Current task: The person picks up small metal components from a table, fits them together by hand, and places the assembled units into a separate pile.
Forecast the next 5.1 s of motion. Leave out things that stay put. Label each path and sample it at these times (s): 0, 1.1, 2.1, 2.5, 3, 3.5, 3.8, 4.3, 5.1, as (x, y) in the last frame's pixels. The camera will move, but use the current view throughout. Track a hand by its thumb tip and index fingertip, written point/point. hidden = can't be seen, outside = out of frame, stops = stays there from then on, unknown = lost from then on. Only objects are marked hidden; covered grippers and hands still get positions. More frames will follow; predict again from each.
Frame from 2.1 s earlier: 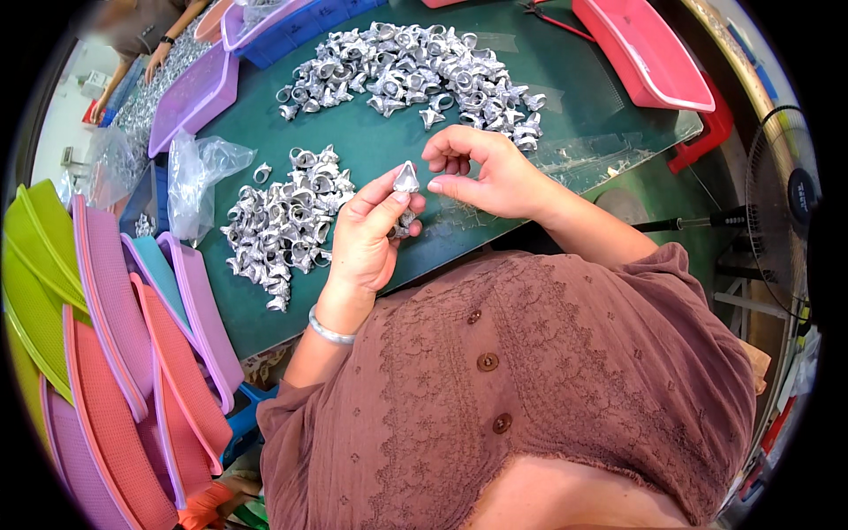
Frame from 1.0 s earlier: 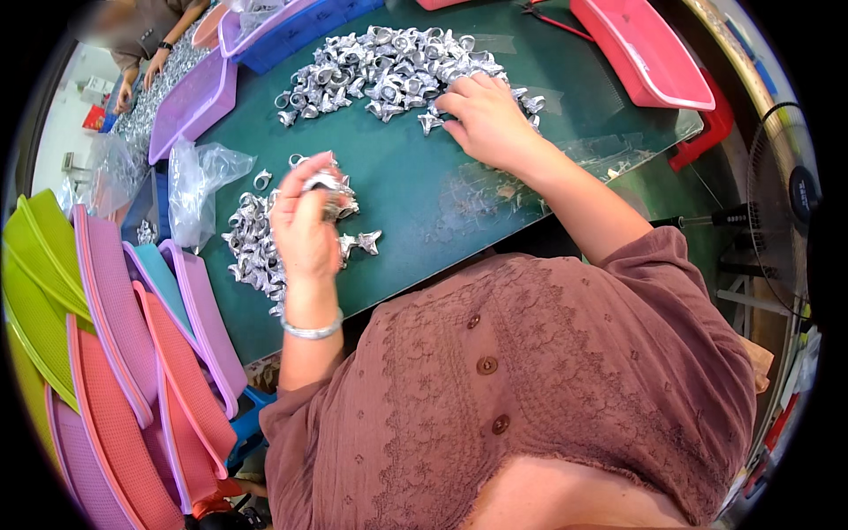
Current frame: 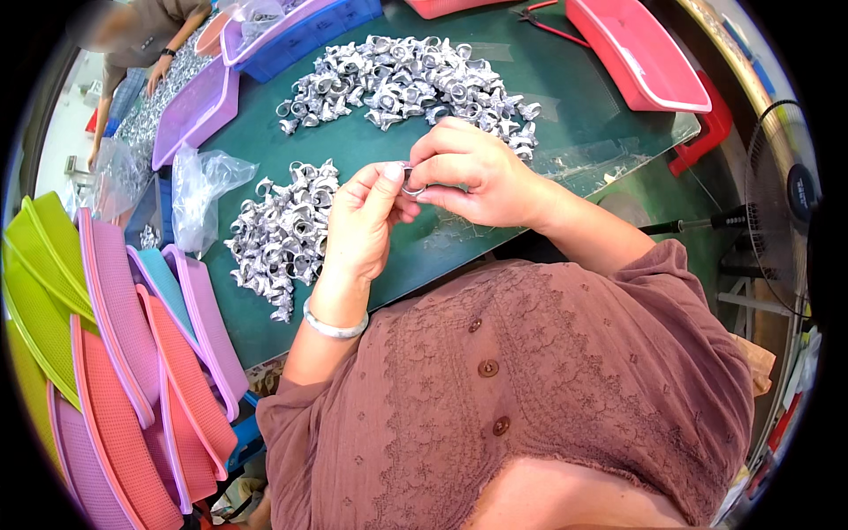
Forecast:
silver metal ring: (412, 180) (390, 211) (399, 212) (396, 215) (399, 219) (392, 216) (392, 216) (392, 234) (418, 231)
silver metal ring: hidden hidden (387, 181) (384, 185) (390, 193) (391, 191) (389, 192) (385, 219) (420, 215)
silver metal ring: hidden hidden hidden hidden (467, 136) (467, 136) (465, 142) (446, 169) (431, 182)
left hand: (386, 167)/(409, 170) (368, 183)/(397, 181) (360, 176)/(415, 174) (357, 186)/(411, 178) (366, 195)/(408, 171) (370, 192)/(404, 157) (369, 195)/(400, 157) (382, 185)/(397, 187) (404, 181)/(433, 189)
right hand: (426, 195)/(420, 184) (447, 110)/(445, 107) (429, 157)/(424, 147) (459, 131)/(453, 125) (478, 126)/(470, 120) (483, 135)/(467, 120) (475, 143)/(460, 130) (460, 174)/(446, 158) (439, 188)/(409, 155)

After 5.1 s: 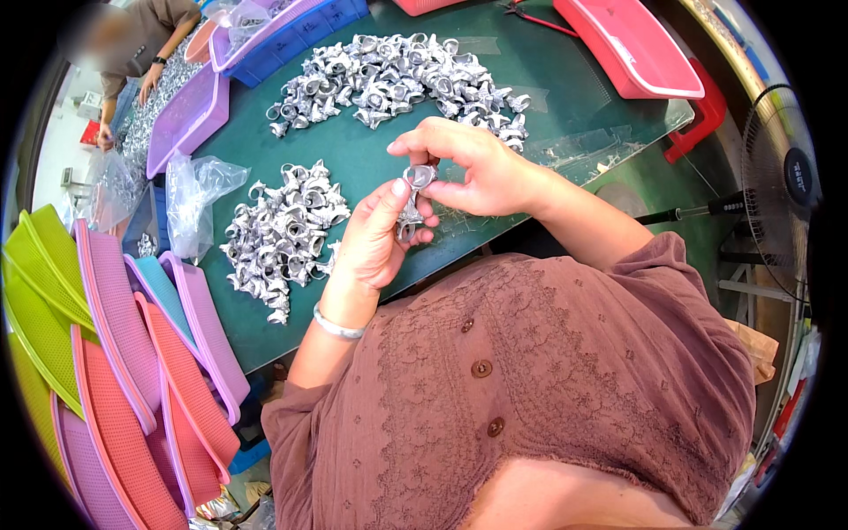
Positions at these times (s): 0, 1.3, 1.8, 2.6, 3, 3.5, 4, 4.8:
silver metal ring: hidden hidden (438, 129) (438, 129) (417, 126) (381, 169) (378, 181) (402, 216)
silver metal ring: hidden hidden hidden hidden hidden (419, 160) (409, 162) (407, 174)
left hand: (392, 178)/(423, 185) (349, 177)/(356, 171) (313, 197)/(294, 178) (381, 195)/(368, 172) (394, 170)/(390, 151) (377, 167)/(389, 160) (368, 175)/(381, 162) (394, 185)/(408, 186)
right hand: (428, 183)/(396, 152) (428, 168)/(416, 145) (438, 94)/(448, 76) (433, 89)/(432, 83) (417, 124)/(414, 120) (412, 147)/(403, 147) (422, 165)/(396, 149) (420, 185)/(389, 145)

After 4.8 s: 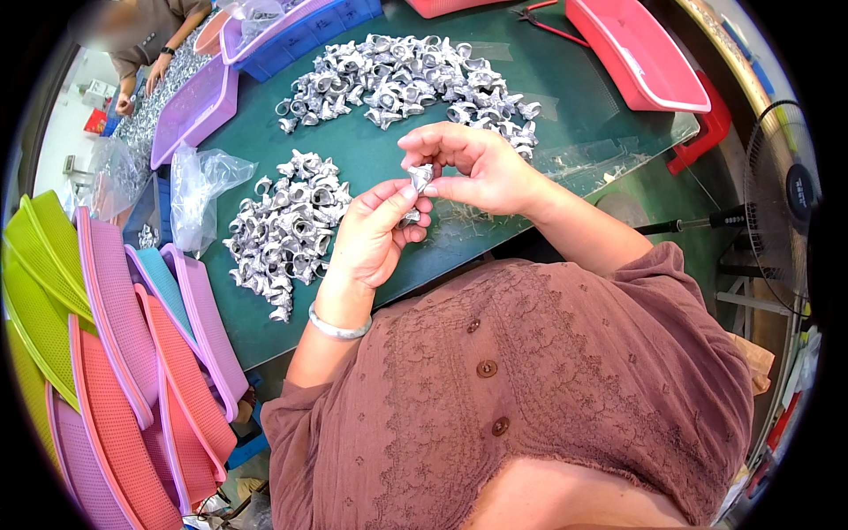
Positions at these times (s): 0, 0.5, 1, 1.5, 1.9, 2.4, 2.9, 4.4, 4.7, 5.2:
silver metal ring: (419, 176) (416, 182) (402, 189) (392, 208) (392, 222) (398, 225) (398, 221) (388, 225) (398, 225) (398, 223)
silver metal ring: hidden hidden hidden (448, 132) (428, 146) (416, 176) (417, 185) (398, 207) stops
silver metal ring: hidden hidden hidden hidden hidden hidden hidden (442, 123) (416, 156) (401, 175)
left hand: (405, 187)/(418, 188) (399, 185)/(421, 175) (409, 207)/(414, 163) (382, 191)/(399, 177) (391, 191)/(404, 179) (386, 176)/(414, 186) (390, 178)/(413, 186) (386, 188)/(406, 178) (387, 175)/(418, 181) (392, 177)/(412, 178)
right hand: (431, 188)/(403, 146) (433, 186)/(406, 137) (452, 155)/(433, 123) (468, 133)/(456, 112) (443, 158)/(432, 137) (427, 186)/(417, 165) (425, 197)/(417, 173) (450, 137)/(448, 130) (430, 170)/(424, 162) (429, 179)/(416, 169)

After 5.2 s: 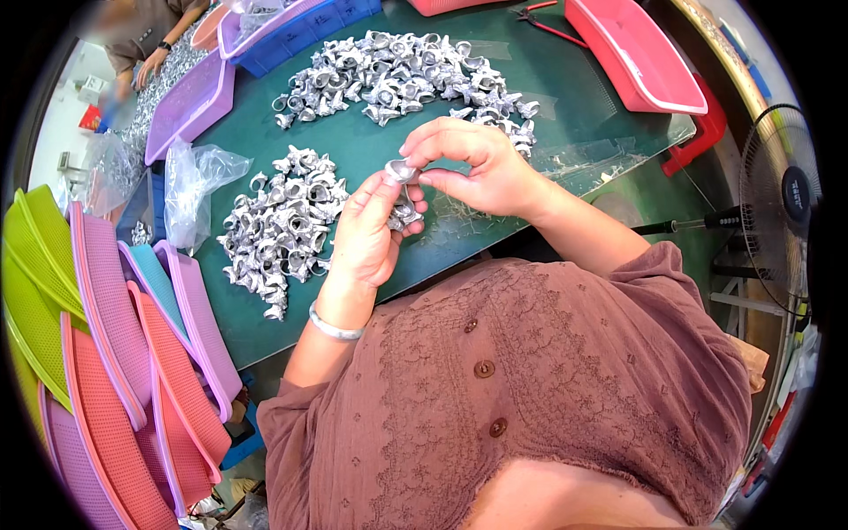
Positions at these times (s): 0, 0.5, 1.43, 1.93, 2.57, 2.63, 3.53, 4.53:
silver metal ring: (400, 171) (388, 190) (405, 203) (406, 200) (394, 201) (392, 201) hidden hidden
silver metal ring: hidden (460, 117) (426, 147) (418, 163) (388, 178) (387, 180) hidden hidden
silver metal ring: hidden hidden hidden hidden hidden hidden (499, 149) (425, 185)
left hand: (391, 173)/(411, 175) (369, 174)/(405, 173) (382, 176)/(411, 186) (387, 173)/(414, 184) (359, 167)/(410, 179) (357, 168)/(407, 178) (267, 205)/(257, 189) (409, 185)/(429, 177)
right hand: (429, 175)/(416, 165) (484, 110)/(475, 103) (445, 153)/(437, 144) (432, 178)/(419, 144) (431, 180)/(410, 138) (437, 168)/(421, 129) (509, 141)/(508, 131) (446, 198)/(439, 181)

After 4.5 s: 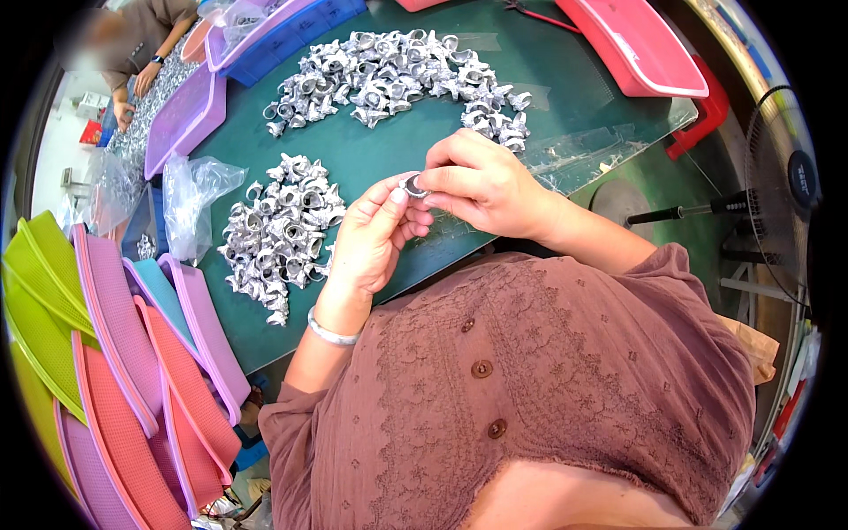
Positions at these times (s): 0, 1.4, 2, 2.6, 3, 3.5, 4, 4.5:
silver metal ring: (413, 187) (401, 213) (404, 224) (416, 219) stops
silver metal ring: hidden (471, 122) (462, 139) (427, 179) (398, 187) (403, 211) (411, 205) (411, 209)
silver metal ring: hidden hidden hidden hidden hidden (465, 125) (427, 158) (414, 182)
left hand: (398, 187)/(419, 178) (379, 190)/(410, 186) (403, 187)/(425, 186) (401, 177)/(430, 187) (395, 179)/(421, 188) (378, 184)/(411, 183) (395, 175)/(421, 179) (395, 176)/(419, 178)
right hand: (435, 199)/(426, 183) (488, 127)/(487, 117) (466, 139)/(463, 134) (434, 170)/(430, 168) (456, 141)/(448, 139) (482, 120)/(474, 111) (449, 164)/(445, 154) (437, 196)/(427, 190)

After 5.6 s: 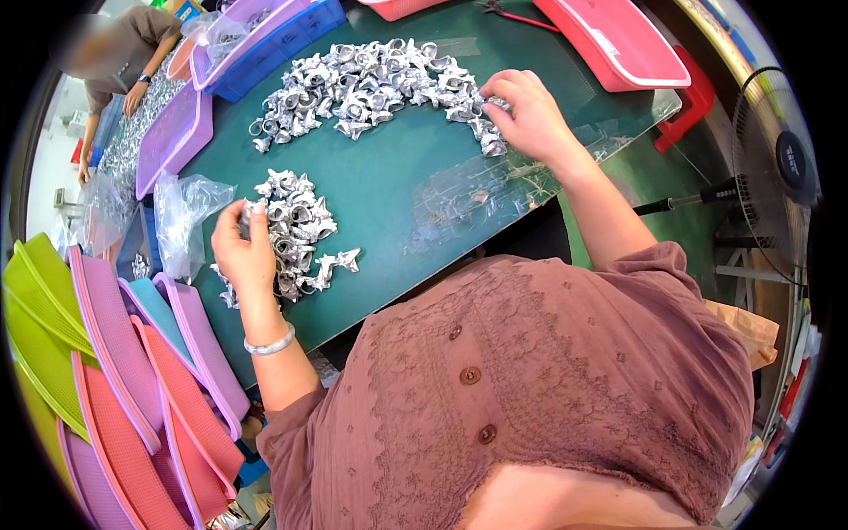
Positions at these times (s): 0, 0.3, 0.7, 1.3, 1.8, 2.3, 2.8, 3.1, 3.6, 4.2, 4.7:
silver metal ring: hidden hidden (431, 133) (400, 189) (390, 195) (372, 223) (374, 224) (377, 224) (381, 222) (385, 219) (384, 232)
silver metal ring: hidden hidden hidden (389, 125) (389, 125) (389, 125) (387, 138) (382, 167) (377, 181) (389, 187) (394, 225)
left hand: (259, 207)/(248, 204) (276, 211)/(261, 202) (343, 193)/(339, 177) (379, 191)/(404, 169) (381, 208)/(394, 173) (364, 204)/(379, 186) (370, 200)/(383, 188) (371, 191)/(383, 187) (378, 189)/(381, 190) (361, 183)/(392, 181) (374, 195)/(393, 183)
right hand: (488, 107)/(484, 95) (464, 111)/(463, 102) (449, 127)/(449, 124) (424, 154)/(426, 150) (433, 130)/(431, 121) (403, 129)/(400, 118) (406, 145)/(393, 130) (398, 169)/(388, 154) (400, 196)/(385, 157) (403, 205)/(385, 169) (449, 116)/(449, 102)

